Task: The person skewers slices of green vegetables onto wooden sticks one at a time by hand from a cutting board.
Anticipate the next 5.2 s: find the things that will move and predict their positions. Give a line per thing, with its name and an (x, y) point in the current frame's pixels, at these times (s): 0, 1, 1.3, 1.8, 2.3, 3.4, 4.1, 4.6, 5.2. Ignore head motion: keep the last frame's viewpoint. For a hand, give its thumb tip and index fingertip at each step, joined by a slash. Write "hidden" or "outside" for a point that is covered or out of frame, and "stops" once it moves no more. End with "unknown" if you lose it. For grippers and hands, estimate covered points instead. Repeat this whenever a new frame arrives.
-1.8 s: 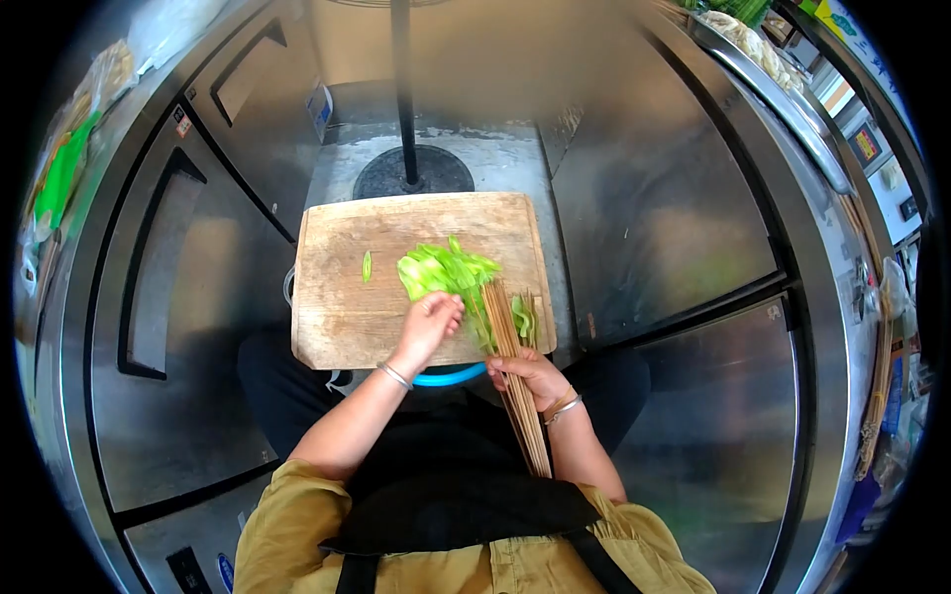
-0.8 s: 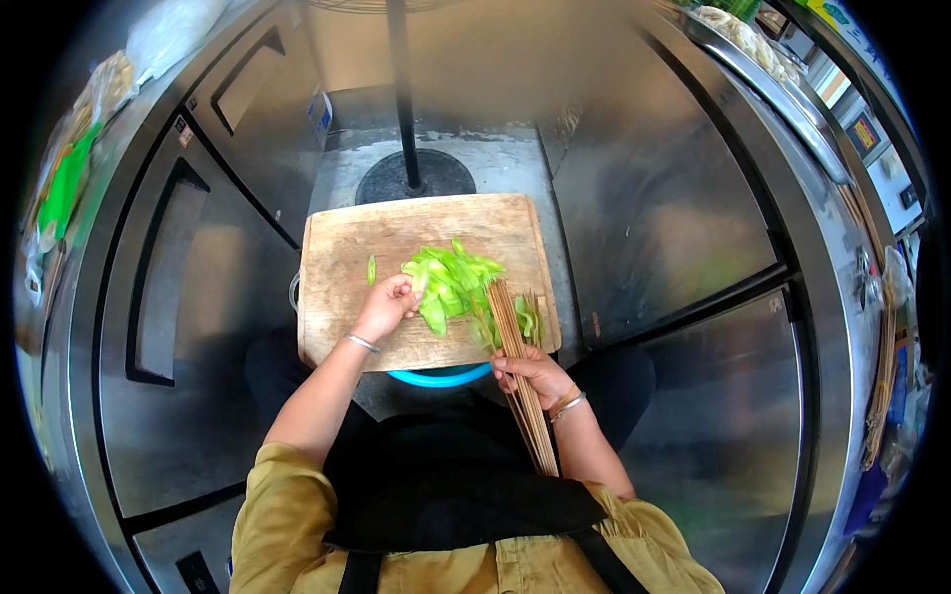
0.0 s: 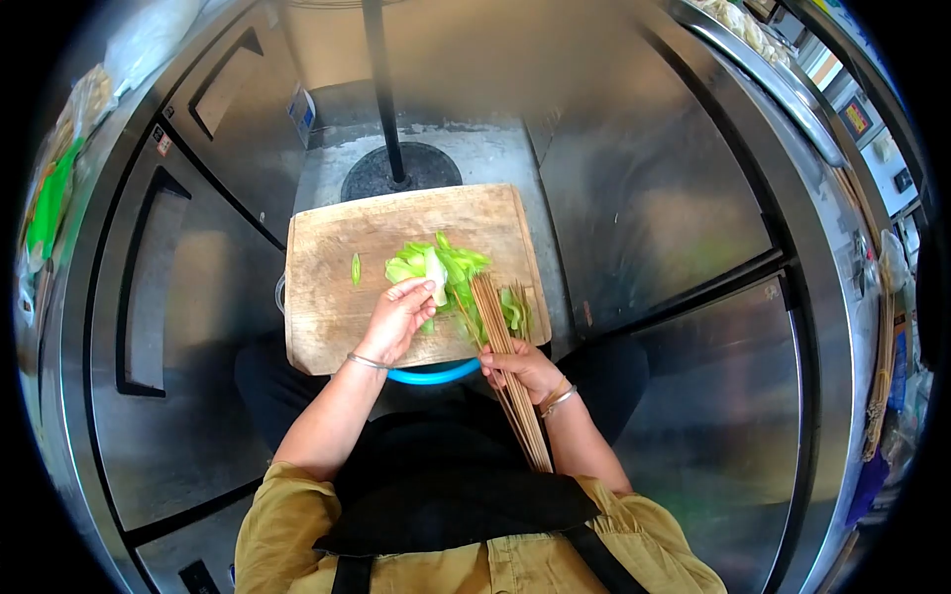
pale green vegetable slice: (435, 276) (443, 278) (447, 282) (454, 298) (452, 293) (458, 310) (467, 322) stops
left hand: (430, 286)/(435, 283) (445, 277)/(437, 263) (446, 281)/(448, 275) (446, 294)/(451, 294) (441, 287)/(442, 280) (449, 302)/(441, 290) (456, 322)/(451, 313) (465, 334)/(459, 333) (468, 339)/(465, 336)

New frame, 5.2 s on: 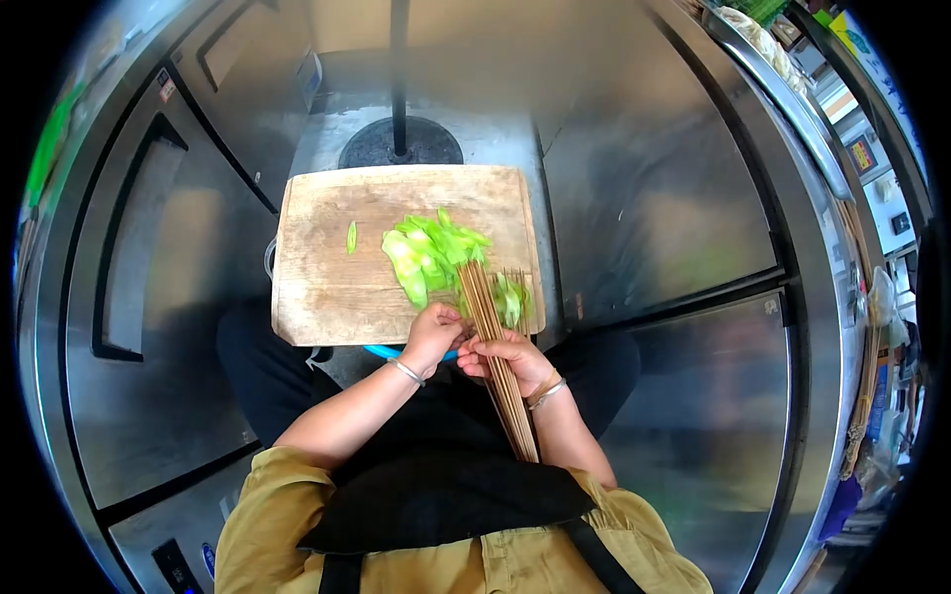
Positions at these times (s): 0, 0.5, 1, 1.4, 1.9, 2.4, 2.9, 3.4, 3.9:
left hand: (465, 320)/(461, 317) (470, 338)/(470, 336) (467, 307)/(467, 312) (469, 302)/(466, 305) (453, 305)/(455, 305) (419, 287)/(406, 271) (392, 275)/(384, 265) (397, 275)/(394, 266) (398, 255)/(404, 238)

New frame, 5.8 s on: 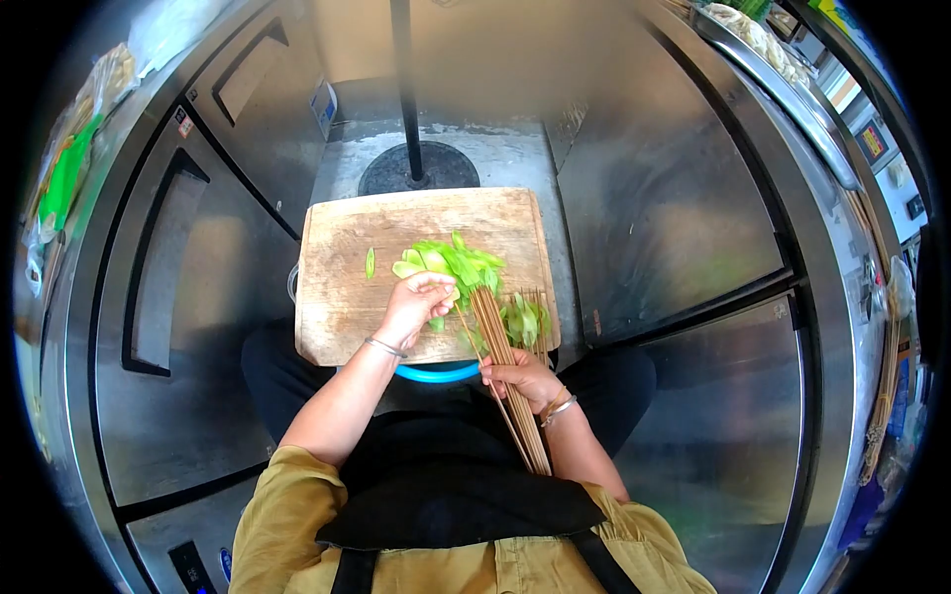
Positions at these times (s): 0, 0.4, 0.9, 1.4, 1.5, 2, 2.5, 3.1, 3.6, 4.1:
pale green vegetable slice: (446, 290) (452, 299) (449, 295) (447, 297) (448, 297) (463, 324) (467, 333) hidden hidden hidden
left hand: (449, 288)/(448, 276) (453, 296)/(459, 297) (444, 291)/(449, 285) (445, 292)/(448, 288) (447, 294)/(449, 288) (462, 323)/(454, 321) (470, 335)/(462, 333) (473, 325)/(473, 327) (454, 319)/(452, 315) (423, 295)/(418, 269)

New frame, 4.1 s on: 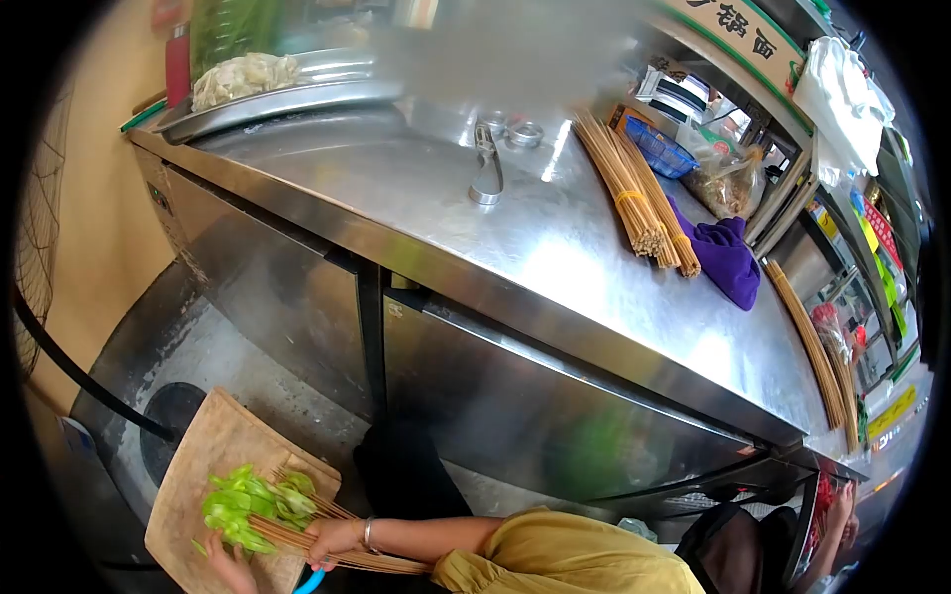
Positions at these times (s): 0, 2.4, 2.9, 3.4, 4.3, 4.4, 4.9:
bundle of wooden skewers: (337, 551) hidden hidden (314, 541) (329, 550) stops
pale green vegetable slice: hidden hidden hidden hidden (229, 531) (240, 533) (262, 541)

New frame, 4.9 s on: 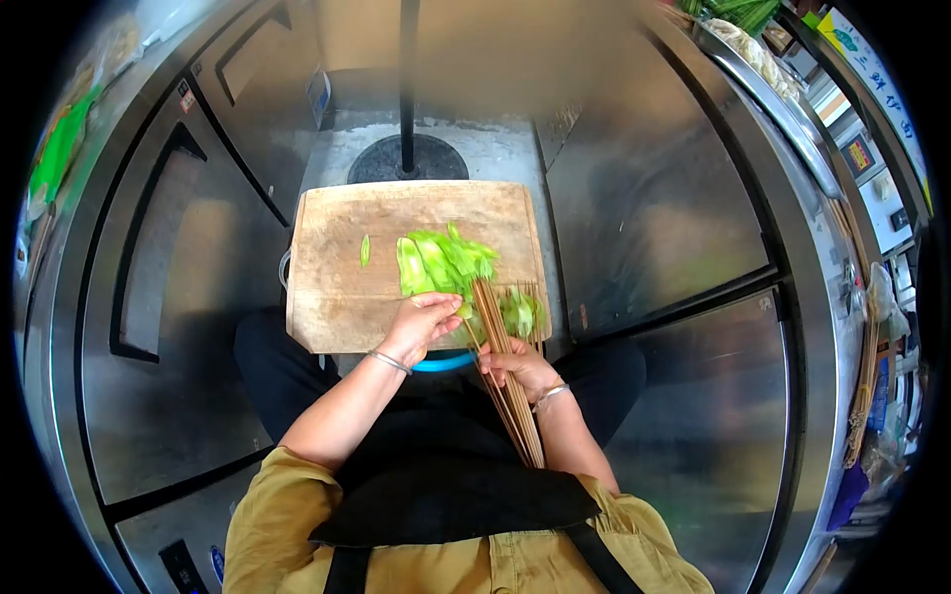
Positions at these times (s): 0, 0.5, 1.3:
left hand: (456, 303)/(459, 300) (446, 281)/(449, 278) (460, 301)/(452, 297)

